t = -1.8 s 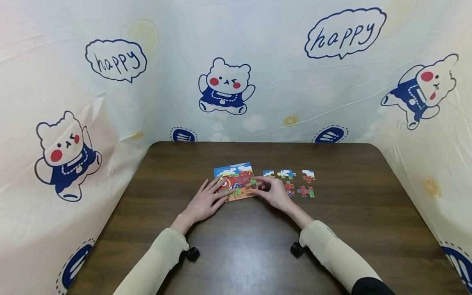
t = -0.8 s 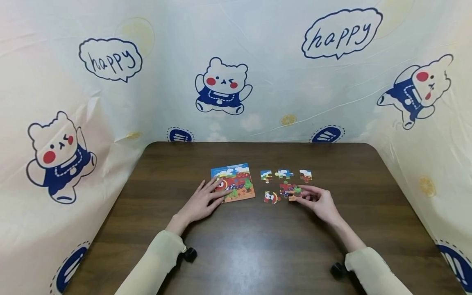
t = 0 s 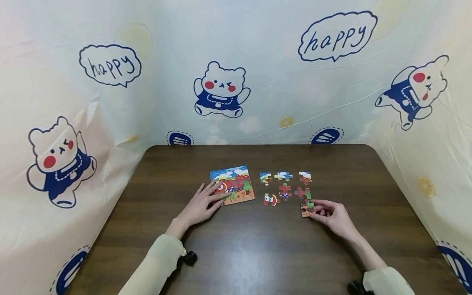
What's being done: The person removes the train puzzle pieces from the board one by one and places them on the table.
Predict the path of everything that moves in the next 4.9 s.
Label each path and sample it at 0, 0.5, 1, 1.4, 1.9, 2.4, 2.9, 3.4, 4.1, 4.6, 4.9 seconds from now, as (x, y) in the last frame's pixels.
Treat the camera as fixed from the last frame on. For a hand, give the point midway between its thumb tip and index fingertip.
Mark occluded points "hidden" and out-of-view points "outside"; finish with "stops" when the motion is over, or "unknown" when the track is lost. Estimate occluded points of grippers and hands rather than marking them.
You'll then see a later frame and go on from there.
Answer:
right hand: (304, 208) (302, 211) (302, 212) (302, 209) (275, 194) (243, 186) (236, 188) (231, 192) stops

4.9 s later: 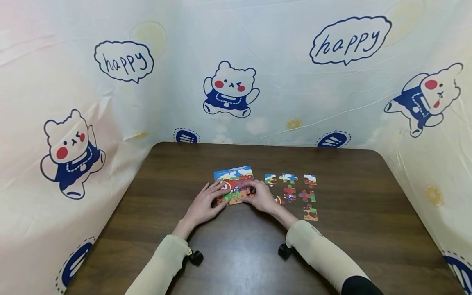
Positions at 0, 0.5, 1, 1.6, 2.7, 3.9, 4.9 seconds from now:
edge puzzle piece with orange ground and green tab: (240, 194) (247, 193) (268, 195) (292, 206) (296, 211) stops
right hand: (234, 194) (241, 191) (261, 193) (286, 204) (289, 210) (273, 197) (230, 187)

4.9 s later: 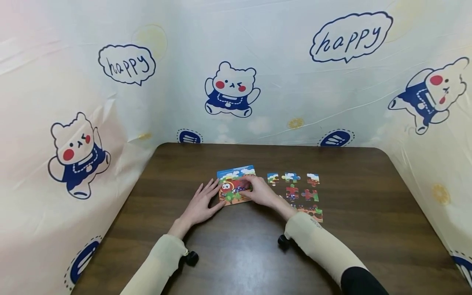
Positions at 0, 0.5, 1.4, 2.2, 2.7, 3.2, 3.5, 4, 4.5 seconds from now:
corner puzzle piece with green cactus and train wheel: (230, 197) (229, 197) (229, 197) (230, 196) (229, 197) (251, 199) (264, 205) (274, 214) (274, 214)
right hand: (232, 187) (224, 191) (222, 194) (222, 194) (224, 194) (246, 198) (259, 204) (269, 212) (269, 216)

